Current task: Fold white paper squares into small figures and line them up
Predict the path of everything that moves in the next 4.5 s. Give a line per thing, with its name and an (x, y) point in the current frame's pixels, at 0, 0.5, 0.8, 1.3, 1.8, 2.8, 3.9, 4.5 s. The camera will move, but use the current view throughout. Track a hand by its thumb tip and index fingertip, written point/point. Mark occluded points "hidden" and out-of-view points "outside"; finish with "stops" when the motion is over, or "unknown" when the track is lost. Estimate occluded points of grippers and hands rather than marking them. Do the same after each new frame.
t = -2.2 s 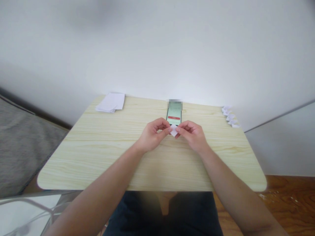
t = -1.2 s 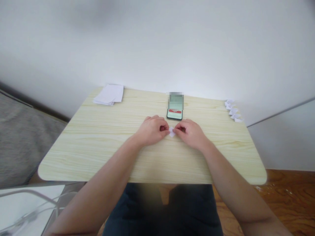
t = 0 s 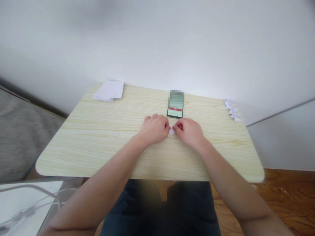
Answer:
small folded white paper figure: (172, 130) (172, 130) (171, 130) (170, 131) (171, 130) (172, 130) (171, 124) (175, 124)
left hand: (169, 127)/(166, 129) (166, 127)/(168, 128) (165, 127)/(168, 128) (166, 127)/(167, 128) (165, 127)/(167, 128) (167, 129)/(172, 126) (168, 124)/(169, 124) (174, 127)/(170, 128)
right hand: (175, 126)/(178, 130) (177, 128)/(176, 128) (177, 128)/(174, 128) (173, 128)/(173, 129) (176, 128)/(173, 128) (177, 129)/(177, 128) (177, 127)/(175, 127) (177, 122)/(177, 118)

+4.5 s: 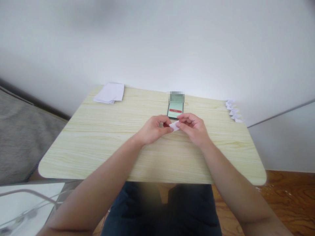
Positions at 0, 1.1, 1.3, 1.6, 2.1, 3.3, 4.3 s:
left hand: (174, 129)/(170, 130) (172, 123)/(171, 122) (173, 124)/(173, 122) (174, 124)/(173, 122) (174, 124)/(173, 122) (174, 123)/(168, 124) (174, 125)/(171, 129)
right hand: (177, 124)/(177, 120) (177, 126)/(178, 122) (178, 125)/(179, 123) (176, 125)/(178, 123) (177, 126)/(177, 123) (176, 125)/(182, 126) (176, 127)/(181, 125)

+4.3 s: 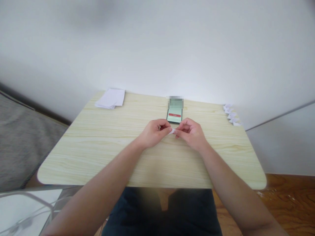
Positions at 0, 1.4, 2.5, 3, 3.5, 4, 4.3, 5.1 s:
right hand: (175, 132)/(180, 130) (174, 134)/(174, 135) (176, 128)/(176, 131) (178, 128)/(175, 127) (178, 129)/(176, 122) (177, 128)/(179, 127) (176, 128)/(179, 129) (174, 131)/(174, 130)

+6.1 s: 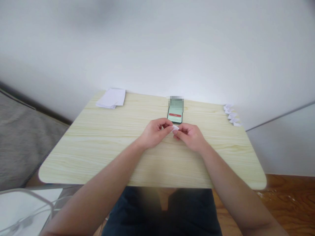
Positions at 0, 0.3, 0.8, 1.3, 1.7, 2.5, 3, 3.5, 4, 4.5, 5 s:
left hand: (175, 127)/(174, 129) (174, 127)/(173, 129) (172, 133)/(173, 135) (172, 133)/(172, 137) (170, 127)/(172, 129) (176, 129)/(175, 125) (175, 131)/(173, 128) (174, 129)/(172, 128) stops
right hand: (174, 132)/(176, 136) (174, 131)/(175, 135) (176, 133)/(175, 132) (178, 133)/(177, 133) (181, 130)/(180, 131) (176, 128)/(178, 129) (175, 129)/(176, 128) stops

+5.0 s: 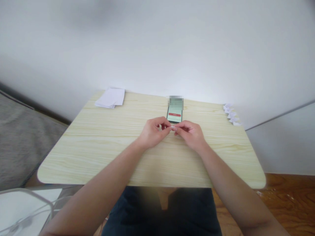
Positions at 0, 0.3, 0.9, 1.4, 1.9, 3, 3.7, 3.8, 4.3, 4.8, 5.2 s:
small folded white paper figure: (174, 128) (174, 126) (173, 126) (172, 125) (172, 124) (173, 127) (174, 130) (180, 130) (242, 131) (242, 129) (241, 128)
left hand: (173, 128)/(172, 129) (173, 127)/(172, 128) (172, 126)/(171, 127) (170, 125)/(169, 126) (168, 124)/(168, 121) (167, 127)/(168, 126) (170, 132)/(173, 128) (169, 131)/(174, 125) (171, 127)/(172, 123) stops
right hand: (174, 129)/(174, 129) (176, 126)/(175, 126) (175, 126)/(174, 127) (177, 125)/(176, 128) (178, 125)/(177, 121) (178, 127)/(177, 127) (182, 129)/(179, 129) (188, 130)/(186, 130) (242, 126)/(243, 126) unknown

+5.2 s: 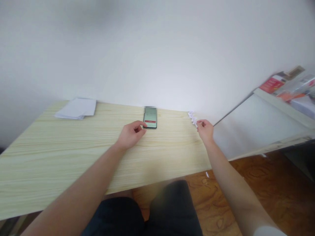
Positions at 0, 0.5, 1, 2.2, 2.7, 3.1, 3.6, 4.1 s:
white paper square: hidden (76, 109) (79, 110) (141, 122) (152, 130) (154, 131) (153, 131) (149, 129)
left hand: (146, 130)/(147, 128) (101, 117)/(102, 114) (75, 117)/(72, 115) (140, 121)/(139, 121) (149, 129)/(149, 128) (151, 132)/(152, 131) (150, 132)/(151, 131) (146, 128)/(145, 127)
right hand: (197, 123)/(197, 123) (130, 139)/(128, 138) (131, 138)/(129, 139) (139, 131)/(141, 116) (147, 136)/(146, 123) (149, 142)/(146, 121) (148, 140)/(147, 121) (149, 135)/(147, 125)

